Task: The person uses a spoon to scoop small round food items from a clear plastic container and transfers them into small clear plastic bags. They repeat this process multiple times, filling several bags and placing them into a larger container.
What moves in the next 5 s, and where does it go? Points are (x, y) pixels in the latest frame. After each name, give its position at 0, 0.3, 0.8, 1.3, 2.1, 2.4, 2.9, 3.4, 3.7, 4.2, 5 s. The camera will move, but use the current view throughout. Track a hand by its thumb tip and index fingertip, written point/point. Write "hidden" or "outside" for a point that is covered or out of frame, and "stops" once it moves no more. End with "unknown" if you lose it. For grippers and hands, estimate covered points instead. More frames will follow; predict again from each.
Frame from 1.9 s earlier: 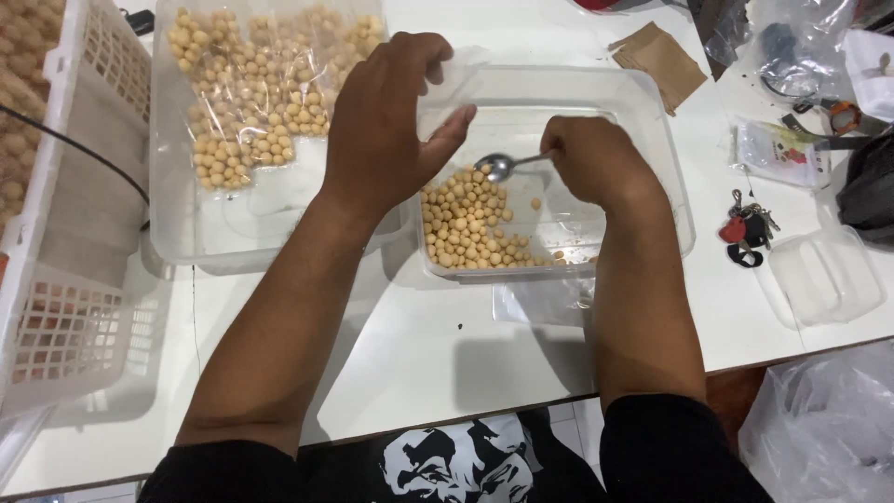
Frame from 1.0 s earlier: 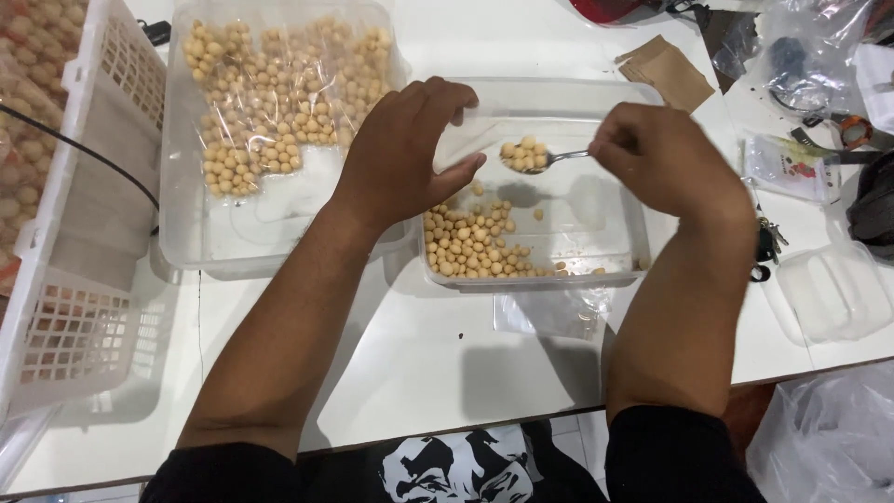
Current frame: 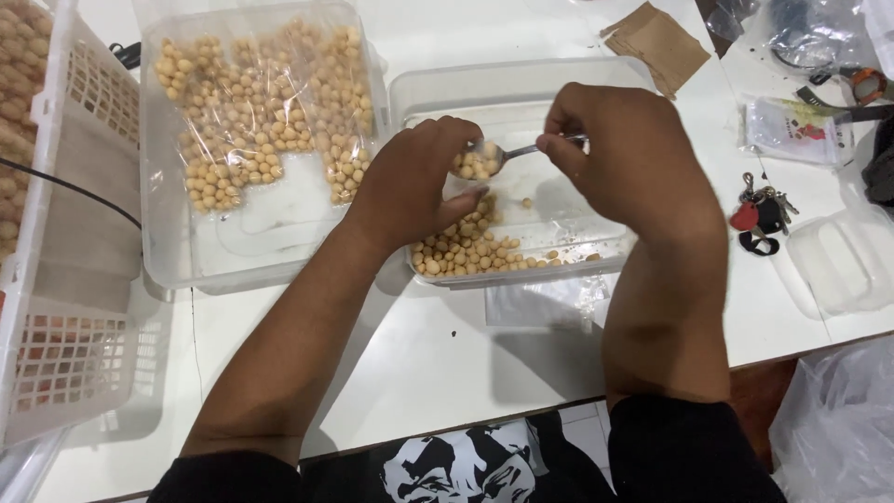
metal spoon: (511, 154) (486, 132) (504, 128) (455, 165) (467, 191) (507, 166) (569, 139) (529, 159) (507, 166) (502, 113) (480, 193)
small clear plastic bag: (468, 165) (453, 159) (396, 123) (392, 115) (404, 127) (412, 134) (446, 171) (455, 180) (469, 184) (448, 162) (451, 160)
left hand: (478, 195)/(476, 141) (484, 178)/(469, 134) (430, 125)/(414, 103) (432, 124)/(413, 101) (440, 136)/(423, 109) (443, 145)/(427, 121) (473, 189)/(461, 150) (490, 211)/(467, 150) (496, 213)/(482, 171) (489, 179)/(466, 146) (468, 145)/(443, 131)
right hand: (545, 141)/(556, 141) (546, 118)/(532, 122) (569, 125)/(539, 115) (511, 172)/(478, 165) (516, 170)/(498, 178) (570, 144)/(550, 152) (635, 126)/(635, 136) (592, 140)/(587, 150) (551, 147)/(557, 147) (569, 91)/(561, 88) (472, 150)/(477, 150)

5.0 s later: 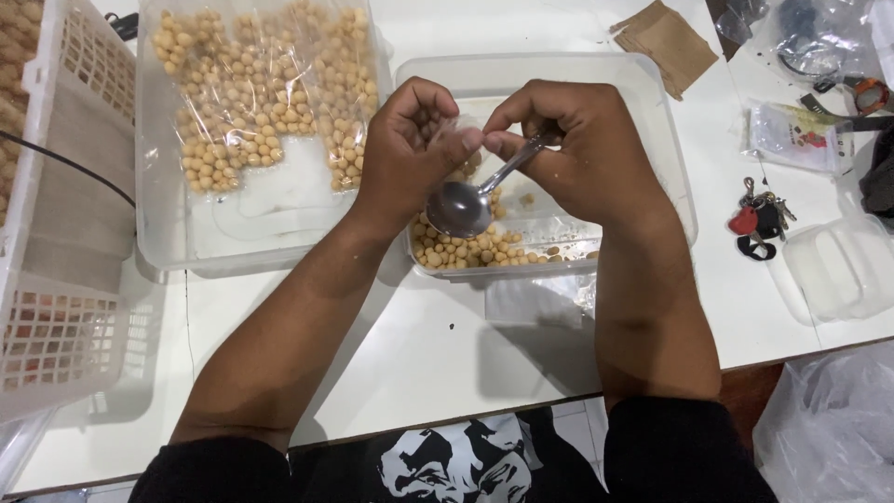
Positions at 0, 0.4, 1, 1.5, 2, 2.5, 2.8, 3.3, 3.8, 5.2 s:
metal spoon: (489, 186) (549, 213) (588, 136) (588, 122) (539, 203) (532, 200) (591, 143) (571, 92) (591, 4) (500, 179)
small clear plastic bag: (461, 151) (492, 166) (467, 148) (445, 105) (450, 120) (450, 120) (455, 131) (469, 136) (459, 121) (432, 97)
left hand: (479, 137)/(453, 121) (502, 212)/(508, 173) (495, 171)/(494, 151) (467, 134)/(464, 118) (478, 145)/(475, 114) (470, 156)/(471, 124) (474, 163)/(474, 136) (468, 165)/(464, 143) (488, 147)/(479, 118) (455, 119)/(455, 100)
right hand: (482, 142)/(488, 142) (525, 124)/(532, 127) (564, 91)/(565, 80) (628, 136)/(633, 144) (577, 199)/(575, 200) (579, 195)/(575, 205) (655, 134)/(651, 146) (640, 54)/(653, 84) outside/(765, 3) (547, 165)/(545, 178)

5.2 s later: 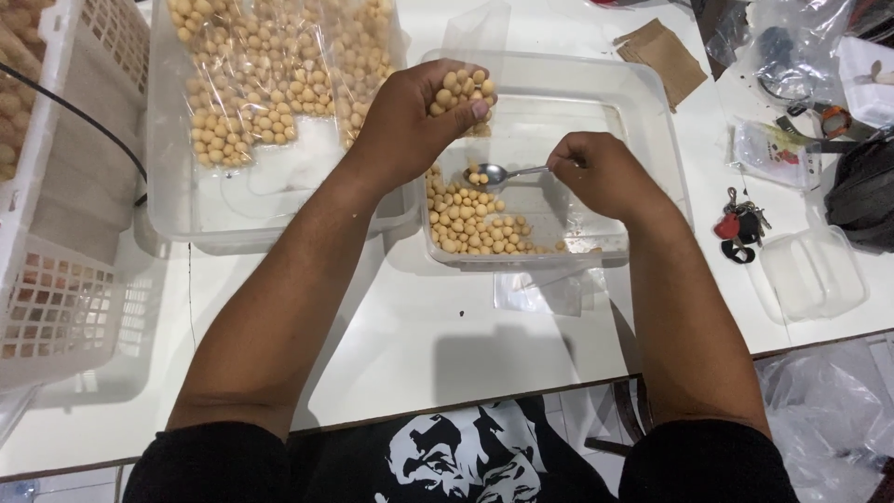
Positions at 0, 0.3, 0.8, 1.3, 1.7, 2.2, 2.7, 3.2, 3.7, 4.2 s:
metal spoon: (511, 173) (584, 99) (592, 66) (600, 32) (607, 2) (512, 53) (547, 37) (662, 2) outside outside
small clear plastic bag: (467, 84) (474, 97) (481, 109) (486, 104) (490, 106) (497, 112) (404, 121) (305, 110) (297, 98) (322, 97)
left hand: (488, 107)/(488, 88) (491, 125)/(491, 107) (481, 133)/(483, 102) (501, 133)/(503, 105) (499, 104)/(511, 95) (506, 124)/(509, 103) (412, 85)/(413, 92) (298, 79)/(295, 96) (288, 63)/(290, 69) (331, 191)/(316, 136)
right hand: (557, 162)/(554, 174) (651, 88)/(643, 100) (674, 33)/(672, 55) unknown

